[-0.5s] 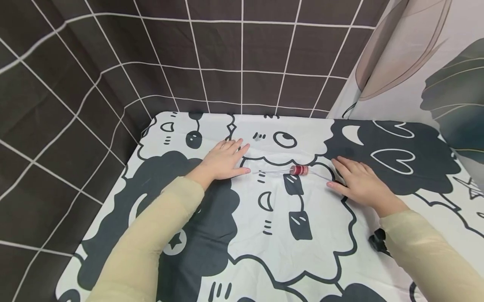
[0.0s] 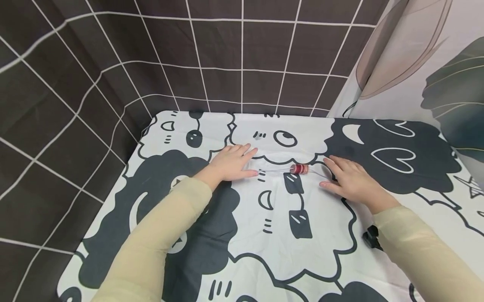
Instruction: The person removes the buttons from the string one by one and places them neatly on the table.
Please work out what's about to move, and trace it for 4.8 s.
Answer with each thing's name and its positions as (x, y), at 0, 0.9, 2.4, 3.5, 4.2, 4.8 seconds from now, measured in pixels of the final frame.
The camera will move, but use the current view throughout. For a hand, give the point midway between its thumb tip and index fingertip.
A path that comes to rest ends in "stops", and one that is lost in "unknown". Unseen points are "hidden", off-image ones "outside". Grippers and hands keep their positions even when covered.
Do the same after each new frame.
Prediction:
left hand: (261, 160) (276, 160) (293, 165) (293, 170) stops
right hand: (328, 173) (319, 172) (313, 168) (308, 171) (303, 170) (302, 172)

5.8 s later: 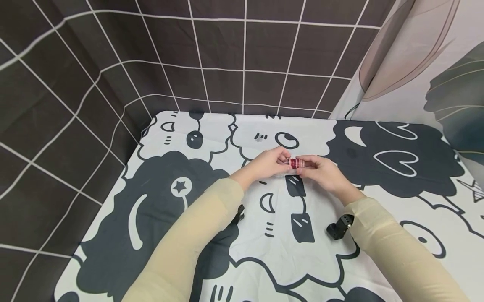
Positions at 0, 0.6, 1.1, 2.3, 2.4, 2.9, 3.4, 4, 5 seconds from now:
pinkish-brown button: hidden hidden hidden hidden hidden hidden (283, 163) (276, 161) (263, 156)
left hand: (294, 162) (294, 164) (295, 164) (295, 165) (295, 165) (294, 165) (289, 163) (282, 161) (269, 158)

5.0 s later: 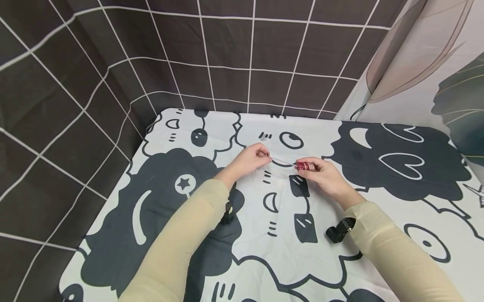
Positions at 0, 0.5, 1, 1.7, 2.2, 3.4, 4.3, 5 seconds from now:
pinkish-brown button: (268, 155) (262, 154) (253, 152) (235, 152) (223, 150) (215, 153) hidden hidden
left hand: (274, 157) (267, 156) (259, 153) (239, 152) (227, 149) (218, 152) (223, 146) (247, 148)

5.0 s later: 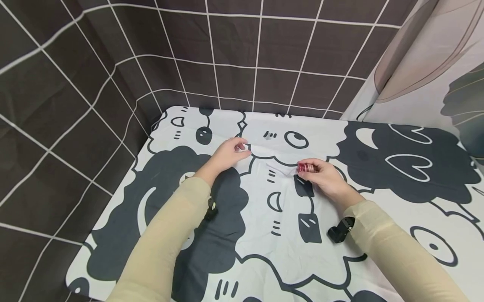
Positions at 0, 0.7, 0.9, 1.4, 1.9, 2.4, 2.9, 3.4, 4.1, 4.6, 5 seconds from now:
red button: hidden hidden hidden hidden hidden hidden hidden (289, 162) (277, 158) (271, 155) (264, 153)
left hand: (252, 147) (271, 154) (277, 154) (288, 158) (298, 163) (301, 165) (299, 166) (294, 163) (282, 160) (275, 157) (269, 154)

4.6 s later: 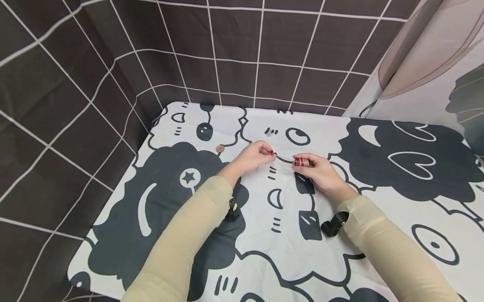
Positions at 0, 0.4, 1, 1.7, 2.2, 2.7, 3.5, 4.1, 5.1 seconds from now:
red button: (272, 152) (265, 150) (258, 148) (245, 148) (234, 146) (231, 147) stops
left hand: (276, 154) (270, 151) (263, 150) (249, 149) (239, 145) (236, 147) (237, 150) (244, 145) (268, 150)

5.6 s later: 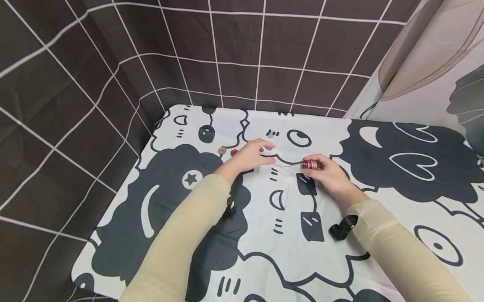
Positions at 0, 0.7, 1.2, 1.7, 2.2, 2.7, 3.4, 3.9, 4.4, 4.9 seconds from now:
dark red button: hidden hidden hidden hidden hidden hidden (293, 162) (287, 160) (281, 157) (273, 155)
left hand: (279, 154) (290, 159) (297, 163) (305, 164) (307, 166) (306, 166) (299, 165) (293, 163) (286, 160) (278, 157)

